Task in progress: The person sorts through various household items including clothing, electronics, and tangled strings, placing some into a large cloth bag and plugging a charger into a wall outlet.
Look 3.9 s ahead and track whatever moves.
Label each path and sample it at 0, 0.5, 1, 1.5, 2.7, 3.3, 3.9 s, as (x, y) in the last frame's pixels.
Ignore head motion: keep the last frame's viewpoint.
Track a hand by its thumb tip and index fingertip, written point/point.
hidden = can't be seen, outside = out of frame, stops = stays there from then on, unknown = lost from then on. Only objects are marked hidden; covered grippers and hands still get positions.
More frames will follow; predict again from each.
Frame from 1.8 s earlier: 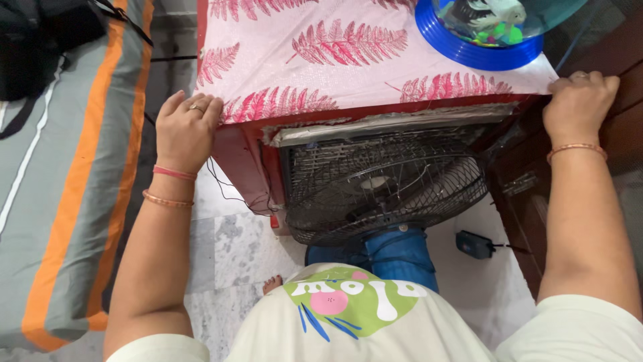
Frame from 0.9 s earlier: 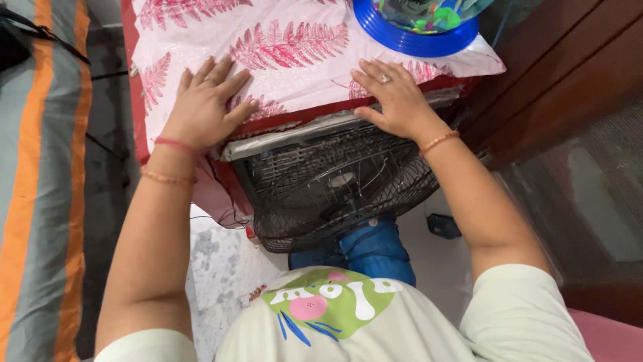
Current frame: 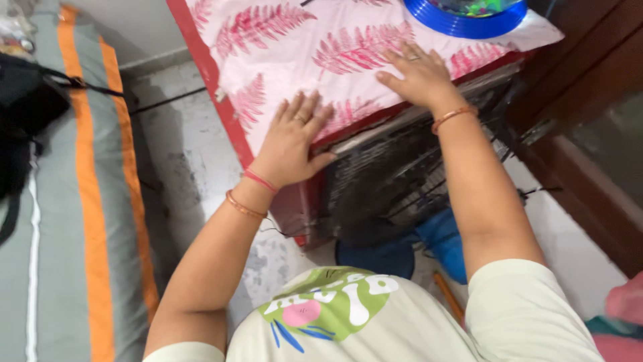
pink fern-print cloth: (321, 35) (315, 35) (313, 39) (315, 50) (317, 47) (302, 56) (302, 56)
left hand: (332, 156)/(331, 104) (300, 180)/(303, 118) (281, 170)/(300, 121) (251, 163)/(282, 124) (260, 65)/(279, 38) (158, 79)/(174, 60) (64, 49)/(66, 35)
right hand: (378, 75)/(386, 46) (386, 73)/(403, 48) (388, 76)/(407, 49) (377, 76)/(421, 62) (301, 104)/(318, 75) (167, 89)/(181, 61) (78, 25)/(72, 13)

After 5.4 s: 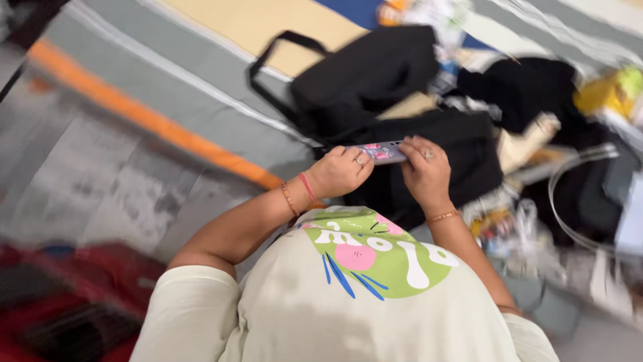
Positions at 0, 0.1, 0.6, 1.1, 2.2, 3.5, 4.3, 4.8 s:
phone in purple case: (382, 153) (356, 147) (131, 126) outside outside hidden hidden hidden
left hand: (362, 171)/(367, 161) (339, 172)/(341, 160) (147, 181)/(73, 149) outside outside (167, 152)/(171, 127) (471, 236)/(491, 231) (525, 224)/(545, 224)
right hand: (405, 158)/(402, 141) (379, 151)/(370, 143) (206, 154)/(187, 133) (114, 157)/(97, 143) (137, 164)/(117, 149) (306, 197)/(307, 180) (546, 321)/(561, 313) (590, 299)/(608, 296)

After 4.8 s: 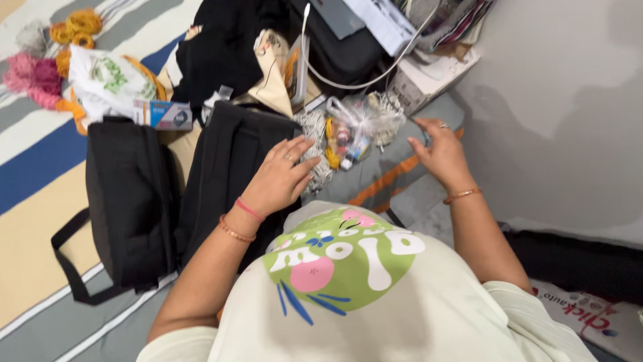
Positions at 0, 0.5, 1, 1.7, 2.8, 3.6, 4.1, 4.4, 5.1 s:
white tray with black mount parts: (382, 22) (383, 8) (377, 12) (315, 64) (343, 15) (340, 15) (340, 15) (340, 15) hidden
black and white striped garment: (226, 50) (226, 50) (226, 50) (226, 50) (221, 18) (317, 57) (299, 193) (203, 361) outside
left hand: (309, 177)/(317, 160) (314, 136)/(317, 117) (338, 113)/(338, 94) (318, 85)/(308, 85) (239, 78)/(229, 73) (345, 160)/(321, 133) (245, 206)/(255, 184) outside outside
right hand: (411, 142)/(417, 123) (385, 52)/(394, 28) (379, 30)/(384, 9) (347, 111)/(329, 86) (342, 51)/(351, 15) (330, 59)/(312, 50) (341, 219)/(314, 214) (240, 286)/(226, 281) outside

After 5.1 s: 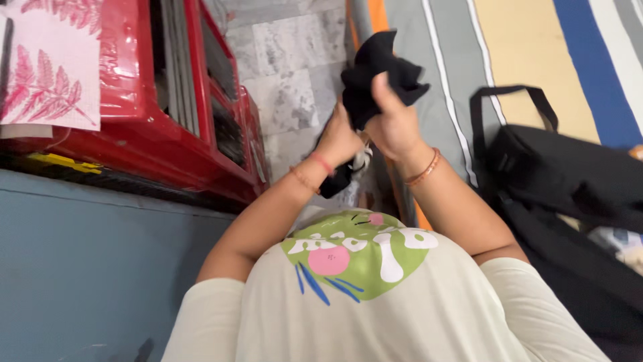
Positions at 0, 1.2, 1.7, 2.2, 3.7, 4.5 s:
black and white striped garment: (370, 101) outside outside outside outside outside
left hand: (375, 134)/(350, 90) outside outside outside outside outside
right hand: (382, 77)/(364, 63) outside outside outside outside outside

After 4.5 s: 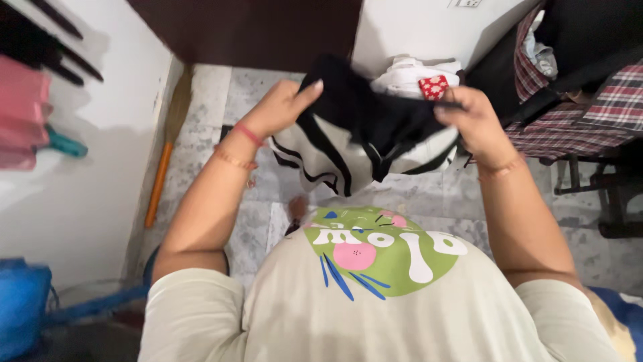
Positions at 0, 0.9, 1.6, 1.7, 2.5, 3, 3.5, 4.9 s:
black and white striped garment: (362, 131) (378, 41) (590, 110) (634, 119) outside outside outside outside
left hand: (316, 92)/(306, 110) (402, 30)/(423, 9) (498, 94)/(505, 83) (522, 86)/(526, 75) outside outside outside outside
right hand: (434, 112)/(439, 116) (408, 28)/(421, 15) outside outside outside outside outside outside

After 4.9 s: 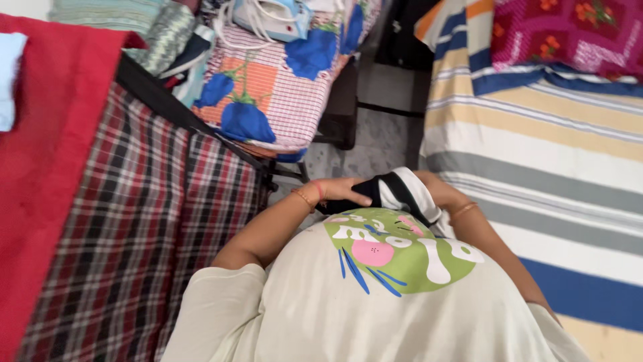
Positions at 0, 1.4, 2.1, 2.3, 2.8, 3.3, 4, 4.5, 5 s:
black and white striped garment: (390, 196) outside outside outside outside hidden hidden hidden hidden
left hand: (368, 203)/(373, 192) (239, 100)/(240, 101) (234, 111)/(236, 115) (235, 121)/(236, 124) (254, 234)/(250, 231) outside outside outside outside
right hand: (403, 193)/(395, 185) outside outside outside (237, 160)/(242, 163) outside outside outside outside

